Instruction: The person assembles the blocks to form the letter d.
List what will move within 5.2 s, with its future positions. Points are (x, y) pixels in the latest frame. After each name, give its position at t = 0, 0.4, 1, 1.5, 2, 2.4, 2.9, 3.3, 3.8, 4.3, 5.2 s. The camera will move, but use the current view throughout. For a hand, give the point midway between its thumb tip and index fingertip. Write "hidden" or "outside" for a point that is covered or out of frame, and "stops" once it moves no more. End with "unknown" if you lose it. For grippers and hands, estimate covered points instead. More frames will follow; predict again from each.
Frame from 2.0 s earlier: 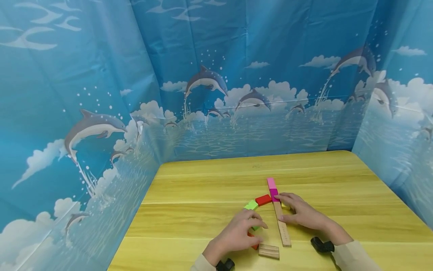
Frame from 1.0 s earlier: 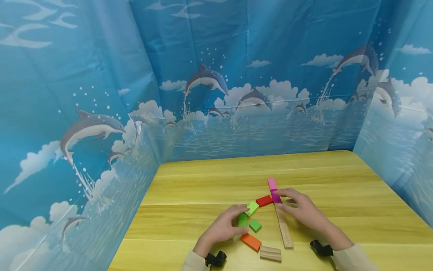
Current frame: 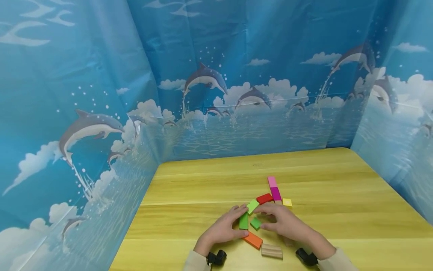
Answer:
small green square block: (256, 224) (256, 224) (256, 224) (259, 226) (258, 227) (258, 226) (261, 226) (264, 227) (272, 228) (280, 231) (286, 243)
right hand: (266, 219) (265, 222) (263, 226) (266, 227) (266, 227) (266, 227) (268, 227) (272, 228) (280, 230) (288, 233) (293, 246)

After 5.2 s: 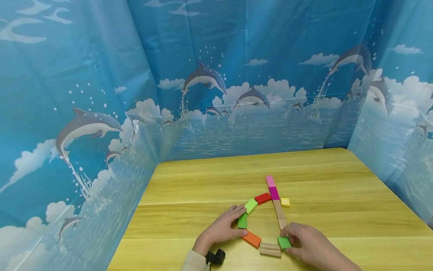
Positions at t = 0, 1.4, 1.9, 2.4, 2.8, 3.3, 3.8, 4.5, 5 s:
small green square block: (284, 242) (283, 250) (281, 249) (285, 250) stops
right hand: (292, 245) (285, 256) (280, 254) (287, 255) (289, 254) (286, 252) (287, 232) (292, 212) (296, 206)

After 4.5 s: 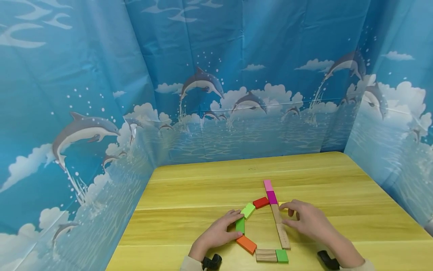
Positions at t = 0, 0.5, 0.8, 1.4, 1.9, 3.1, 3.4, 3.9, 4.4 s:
small yellow square block: (282, 205) (282, 205) (282, 205) (283, 206) (283, 207) (288, 210) (287, 211) (288, 220) (287, 230)
right hand: (290, 216) (293, 209) (293, 207) (289, 207) (288, 207) (293, 212) (293, 213) (293, 221) (292, 231)

